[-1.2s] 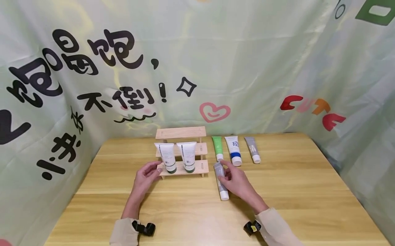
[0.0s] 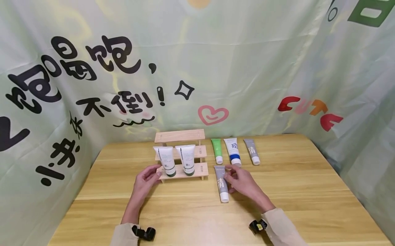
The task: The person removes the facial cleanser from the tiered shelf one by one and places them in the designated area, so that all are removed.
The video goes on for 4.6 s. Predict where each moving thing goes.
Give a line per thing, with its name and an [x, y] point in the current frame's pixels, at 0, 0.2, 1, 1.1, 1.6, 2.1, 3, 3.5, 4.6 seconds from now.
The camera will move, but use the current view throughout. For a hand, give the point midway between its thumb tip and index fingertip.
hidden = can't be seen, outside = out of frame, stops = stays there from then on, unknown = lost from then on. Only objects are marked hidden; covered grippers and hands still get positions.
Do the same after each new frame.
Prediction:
white cleanser tube with green cap: [187, 160] [187, 160] [187, 160] [187, 160] [187, 160] [187, 160] [189, 157] [197, 151] [212, 162]
right hand: [228, 172] [230, 169] [208, 157] [206, 156] [197, 156] [194, 159] [193, 157] [201, 150] [218, 155]

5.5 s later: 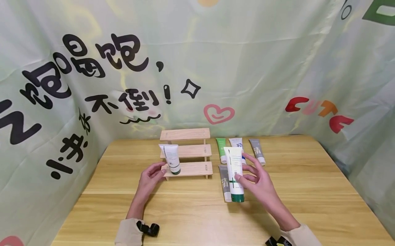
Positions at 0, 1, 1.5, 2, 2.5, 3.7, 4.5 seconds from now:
white cleanser tube with green cap: [235, 174] [245, 187] [247, 189] stops
right hand: [242, 165] [250, 178] [250, 180] [252, 181] [252, 183] [244, 169] [217, 158]

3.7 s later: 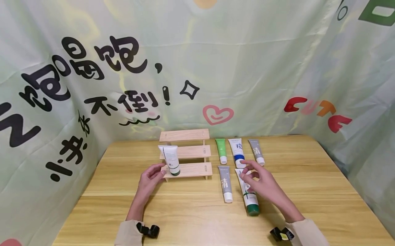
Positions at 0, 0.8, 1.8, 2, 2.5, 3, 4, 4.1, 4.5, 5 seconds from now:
white cleanser tube with green cap: [172, 161] [172, 161] [172, 161] [171, 160] [171, 160] [174, 158] [194, 162] [196, 163] [209, 164] [221, 167]
right hand: [243, 169] [216, 159] [182, 160] [178, 160] [177, 162] [179, 161] [199, 165] [202, 165] [214, 166] [227, 167]

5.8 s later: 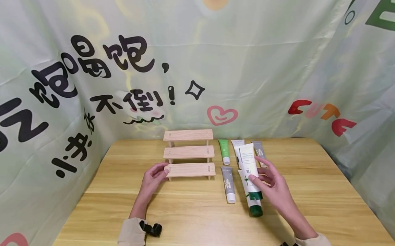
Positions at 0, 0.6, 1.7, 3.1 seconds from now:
white cleanser tube with green cap: [250, 172] [266, 177] [269, 189] [273, 192]
right hand: [257, 167] [274, 170] [273, 182] [277, 184]

